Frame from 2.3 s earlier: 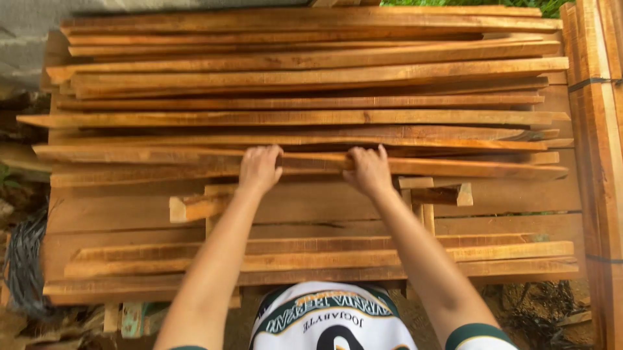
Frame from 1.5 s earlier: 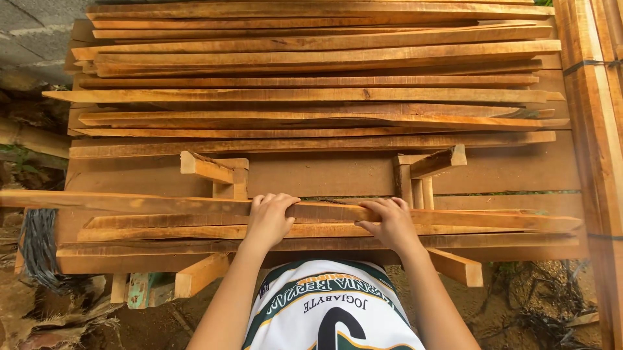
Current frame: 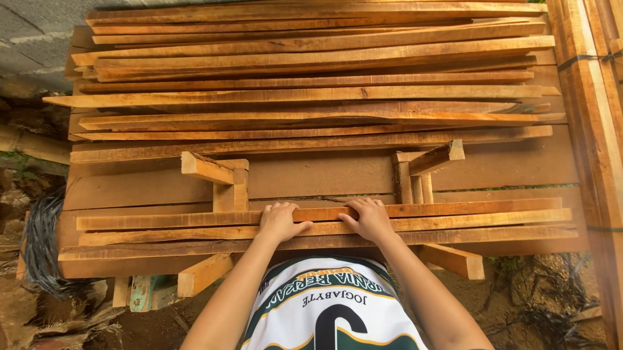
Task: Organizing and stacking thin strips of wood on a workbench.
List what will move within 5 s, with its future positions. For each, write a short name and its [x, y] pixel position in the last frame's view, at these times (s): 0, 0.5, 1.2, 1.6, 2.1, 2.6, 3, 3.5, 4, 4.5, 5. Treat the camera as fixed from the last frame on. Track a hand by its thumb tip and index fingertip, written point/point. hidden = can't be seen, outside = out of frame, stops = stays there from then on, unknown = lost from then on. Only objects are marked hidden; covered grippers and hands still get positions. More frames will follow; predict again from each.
left hand: [310, 223]/[297, 209] [308, 230]/[296, 208] [309, 231]/[298, 209] [310, 233]/[298, 210] [308, 231]/[299, 207] [310, 244]/[298, 208] [308, 250]/[298, 207] [309, 239]/[299, 206] [307, 237]/[301, 210] [306, 236]/[299, 205] [309, 253]/[299, 206]
right hand: [341, 215]/[346, 206] [342, 214]/[346, 206] [341, 219]/[348, 206] [337, 221]/[341, 206] [332, 214]/[337, 208] [332, 216]/[335, 206] [324, 228]/[335, 207] [326, 222]/[335, 204] [334, 221]/[341, 208] [325, 220]/[330, 205] [324, 218]/[330, 207]

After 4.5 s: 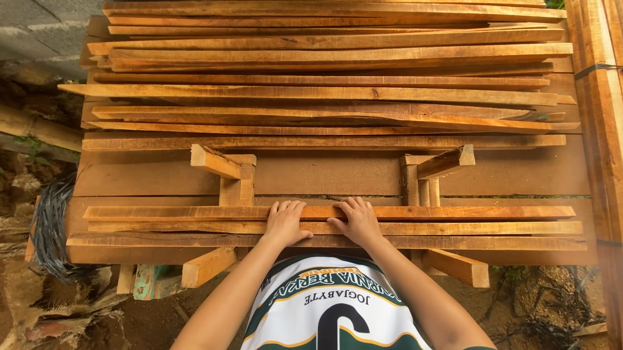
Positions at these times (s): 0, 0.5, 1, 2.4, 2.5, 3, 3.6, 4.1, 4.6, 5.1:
left hand: [310, 236]/[304, 205] [312, 253]/[304, 205] [306, 251]/[304, 206] [302, 248]/[300, 205] stops
right hand: [330, 220]/[335, 206] [328, 219]/[335, 208] [325, 217]/[337, 208] [363, 249]/[370, 205] stops

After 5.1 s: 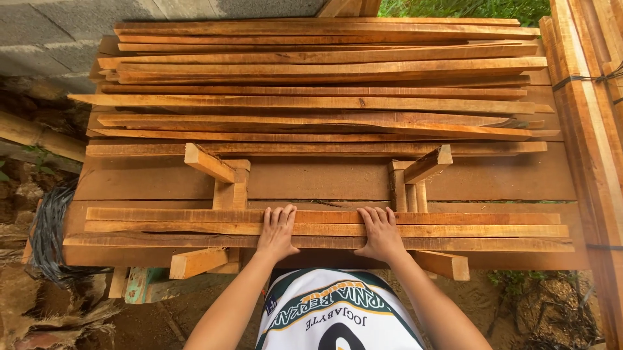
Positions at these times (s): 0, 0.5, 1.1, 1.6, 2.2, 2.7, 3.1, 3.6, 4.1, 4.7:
left hand: [295, 252]/[293, 209] [295, 251]/[294, 208] [296, 252]/[294, 206] [297, 252]/[294, 208] [297, 253]/[295, 209] [297, 253]/[295, 209] [298, 253]/[295, 208] [299, 253]/[295, 209] [299, 250]/[295, 208] [312, 211]/[298, 205]
right hand: [356, 253]/[360, 209] [357, 253]/[360, 209] [357, 253]/[361, 209] [354, 254]/[362, 209] [334, 239]/[352, 212] [334, 242]/[350, 208] [341, 256]/[342, 206] [345, 254]/[343, 208] [341, 253]/[343, 207] [328, 201]/[344, 201]

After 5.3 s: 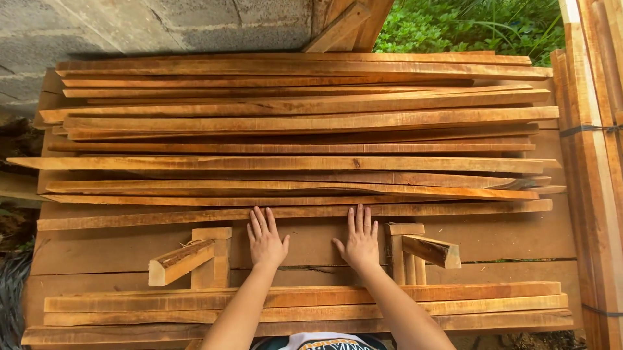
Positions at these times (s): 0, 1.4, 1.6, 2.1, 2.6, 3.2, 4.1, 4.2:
long orange wood strip: [300, 212] [327, 229] [328, 268] [320, 315] [324, 318] [326, 324] stops
left hand: [287, 238]/[267, 210] [257, 241]/[257, 224] [268, 283]/[267, 260] [285, 324]/[284, 304] [287, 328]/[286, 310] [292, 331]/[288, 310] [292, 332]/[292, 315] [292, 332]/[292, 314]
right hand: [334, 240]/[352, 210] [405, 231]/[403, 210] [412, 264]/[405, 244] [375, 323]/[375, 303] [372, 322]/[375, 307] [362, 333]/[361, 316] [358, 334]/[356, 317] [348, 336]/[354, 319]

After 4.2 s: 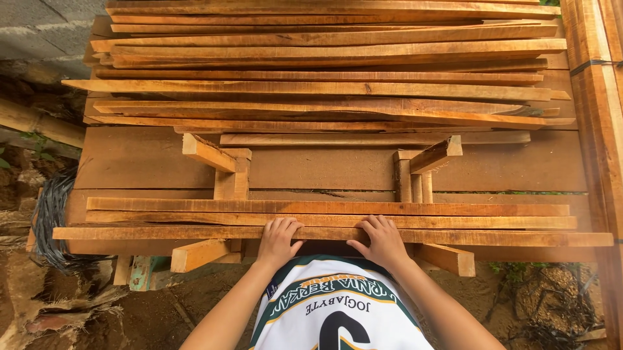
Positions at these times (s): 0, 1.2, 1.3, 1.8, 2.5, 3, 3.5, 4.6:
tapered wood strip with dark patch: [320, 109] [320, 109] [320, 109] [320, 109] [320, 109] [326, 103] [331, 108] [327, 219]
left hand: [300, 244]/[301, 227] [303, 243]/[302, 225] [302, 243]/[302, 225] [319, 211]/[307, 193] [312, 153]/[311, 145] [299, 121]/[298, 111] [312, 129]/[307, 110] [316, 233]/[312, 215]
right hand: [352, 242]/[358, 228] [318, 220]/[338, 206] [318, 220]/[337, 206] [318, 220]/[336, 207] [331, 150]/[335, 135] [352, 120]/[356, 109] [350, 131]/[351, 106] [343, 225]/[345, 215]

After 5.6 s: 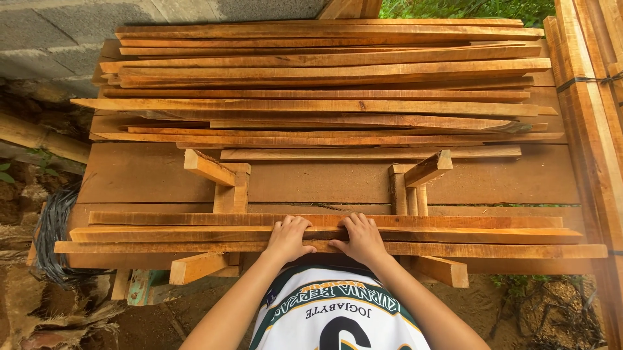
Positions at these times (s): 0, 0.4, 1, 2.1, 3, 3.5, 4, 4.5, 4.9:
left hand: [312, 251]/[309, 227] [312, 250]/[307, 230] [313, 251]/[310, 213] [314, 255]/[309, 214] [312, 254]/[312, 226] [312, 258]/[311, 228] [312, 257]/[311, 228] [314, 257]/[311, 227] [319, 238]/[310, 232]
right hand: [334, 243]/[341, 227] [330, 240]/[341, 229] [333, 243]/[335, 225] [327, 242]/[332, 226] [322, 220]/[334, 218] [322, 223]/[333, 219] [322, 224]/[333, 219] [324, 220]/[333, 219] [326, 219]/[339, 218]

